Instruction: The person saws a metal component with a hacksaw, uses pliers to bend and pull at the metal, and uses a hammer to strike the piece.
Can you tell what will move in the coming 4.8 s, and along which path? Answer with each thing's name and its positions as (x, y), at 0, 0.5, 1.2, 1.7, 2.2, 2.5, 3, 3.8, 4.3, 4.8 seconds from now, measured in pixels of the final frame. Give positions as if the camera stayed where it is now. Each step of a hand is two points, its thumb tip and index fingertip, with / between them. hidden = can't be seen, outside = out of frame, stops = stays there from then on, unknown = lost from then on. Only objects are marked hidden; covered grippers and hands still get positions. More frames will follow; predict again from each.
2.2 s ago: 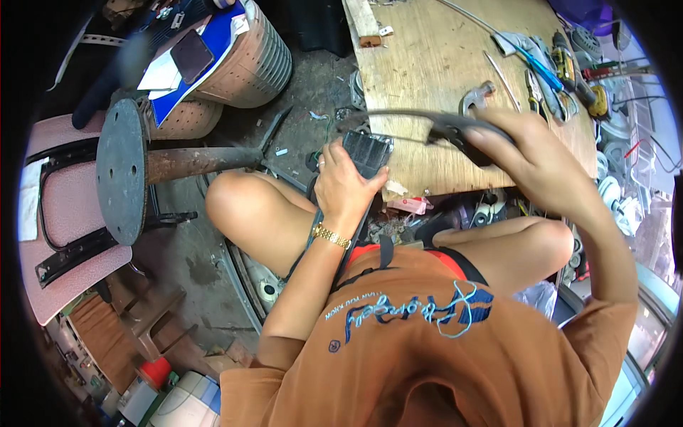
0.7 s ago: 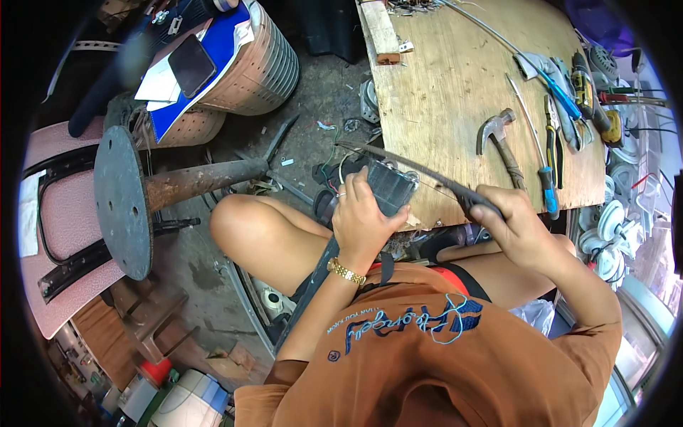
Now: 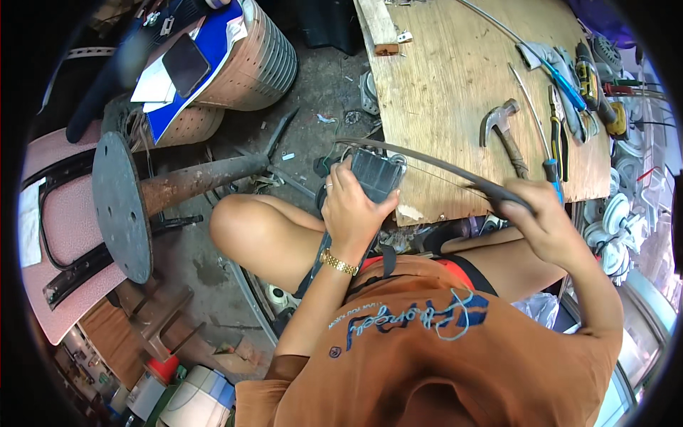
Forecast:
hacksaw with black handle: (435, 169) (403, 155) (409, 161) (433, 151) (439, 121) stops
long black plastic panel with metal end: (341, 235) (345, 239) (354, 242) (362, 241) (367, 273) (368, 287) (365, 297) (365, 303) (360, 300) (340, 304)
small curved metal ring piece: hidden hidden hidden hidden (408, 190) (426, 221) (431, 229) (439, 243) hidden hidden
left hand: (392, 193)/(351, 162) (396, 195)/(354, 163) (407, 203)/(370, 168) (407, 209)/(369, 169) (412, 250)/(373, 201) (412, 269)/(383, 217) (413, 281)/(383, 233) (422, 288)/(395, 241) (415, 284)/(386, 238) (403, 240)/(373, 186)
right hand: (498, 206)/(503, 210) (459, 187)/(463, 189) (457, 197)/(459, 194) (513, 189)/(485, 196) (473, 213)/(485, 200) (429, 225)/(429, 210) (424, 240)/(432, 233) (447, 251)/(444, 231) (442, 251)/(451, 236) (411, 229)/(423, 215)

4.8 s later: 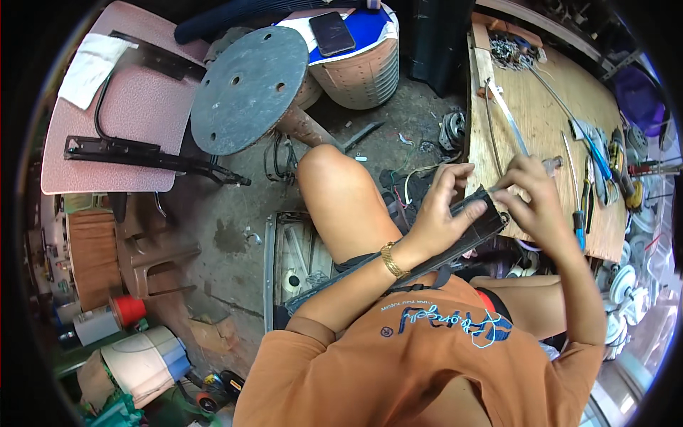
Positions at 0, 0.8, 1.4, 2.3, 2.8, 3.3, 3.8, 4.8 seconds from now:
hacksaw with black handle: (504, 133) (504, 133) (504, 133) (504, 133) (504, 133) (504, 133) (504, 158) (476, 207)
long black plastic panel with metal end: (411, 259) (401, 257) (414, 253) (399, 261) (389, 264) (406, 250) (411, 254) (420, 243)
left hand: (484, 210)/(471, 167) (393, 166)/(396, 163) (409, 191)/(408, 193) (279, 183)/(277, 182) (268, 169)/(263, 170) (263, 177)/(257, 173) (445, 227)/(435, 205) (456, 232)/(461, 209)
right hand: (496, 197)/(505, 190) (466, 231)/(469, 201) (475, 237)/(484, 213) (476, 228)/(482, 205) (472, 232)/(478, 207) (456, 227)/(465, 193) (526, 232)/(537, 216) (514, 262)/(517, 263)

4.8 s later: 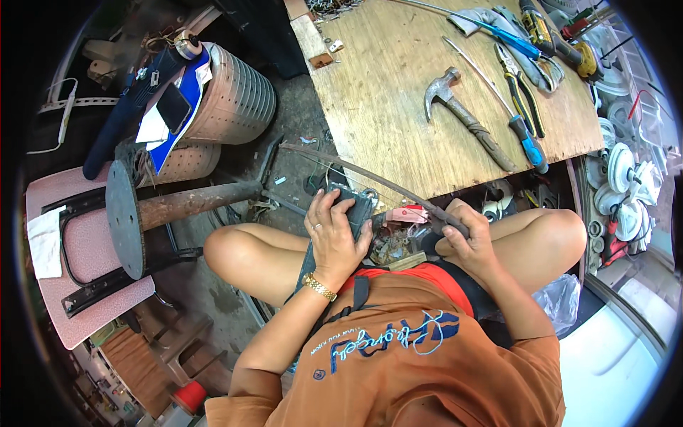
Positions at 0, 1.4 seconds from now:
hacksaw with black handle: (374, 186) (352, 187)
left hand: (364, 224)/(349, 202) (370, 231)/(364, 213)
right hand: (439, 230)/(448, 227) (416, 219)/(424, 214)

